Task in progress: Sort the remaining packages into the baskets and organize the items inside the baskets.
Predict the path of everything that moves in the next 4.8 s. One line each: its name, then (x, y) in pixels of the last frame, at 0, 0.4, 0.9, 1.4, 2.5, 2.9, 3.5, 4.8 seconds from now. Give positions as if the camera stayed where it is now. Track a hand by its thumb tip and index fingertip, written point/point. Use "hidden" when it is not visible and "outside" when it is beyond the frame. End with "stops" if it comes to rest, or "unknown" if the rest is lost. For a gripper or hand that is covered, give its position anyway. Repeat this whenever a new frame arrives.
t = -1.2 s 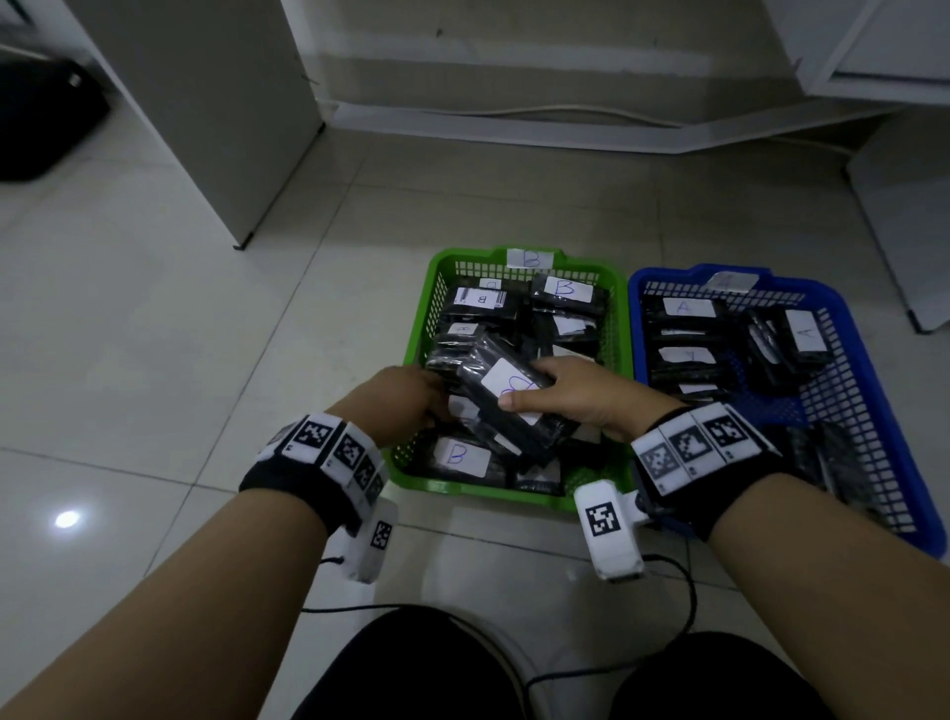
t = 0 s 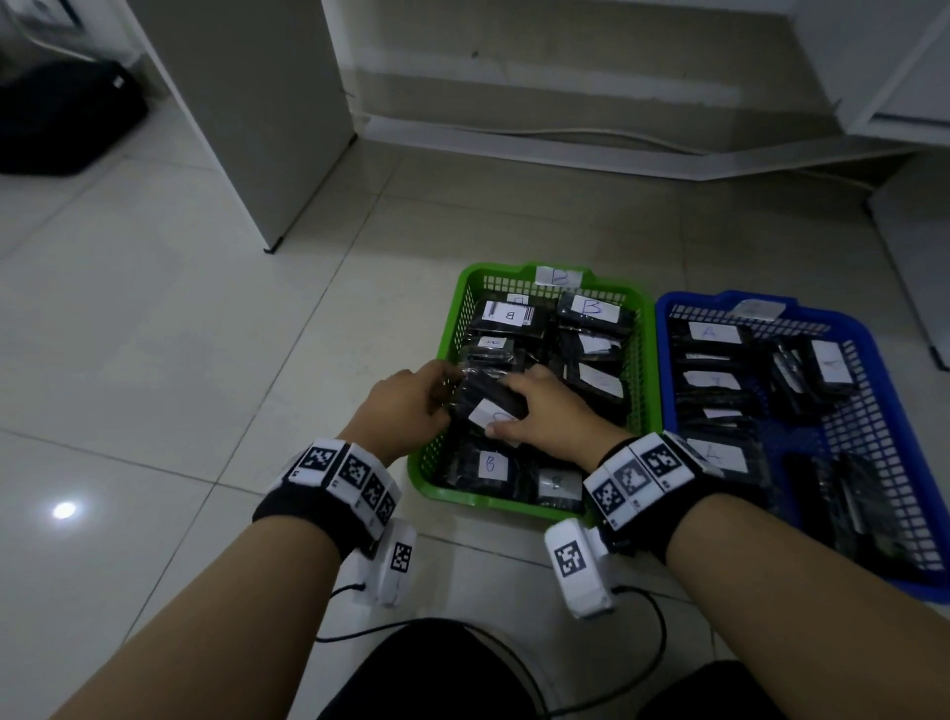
black package with white B label: (491, 408) (526, 385) (519, 368) (534, 395) (575, 485) (575, 481) (578, 484) (587, 479)
black package with white B label: (485, 468) (485, 468) (485, 468) (485, 468) (485, 468) (484, 466) (482, 463) (492, 444)
left hand: (447, 415)/(457, 376) (448, 414)/(480, 396) (439, 382)/(452, 368) (467, 416)/(482, 385) (531, 453)/(538, 431) (538, 470)/(546, 440) (488, 462)/(516, 443) (474, 431)/(450, 373)
right hand: (485, 431)/(489, 388) (520, 404)/(528, 368) (514, 387)/(519, 351) (534, 405)/(533, 383) (592, 443)/(555, 437) (593, 439)/(554, 433) (602, 467)/(573, 447) (655, 469)/(660, 415)

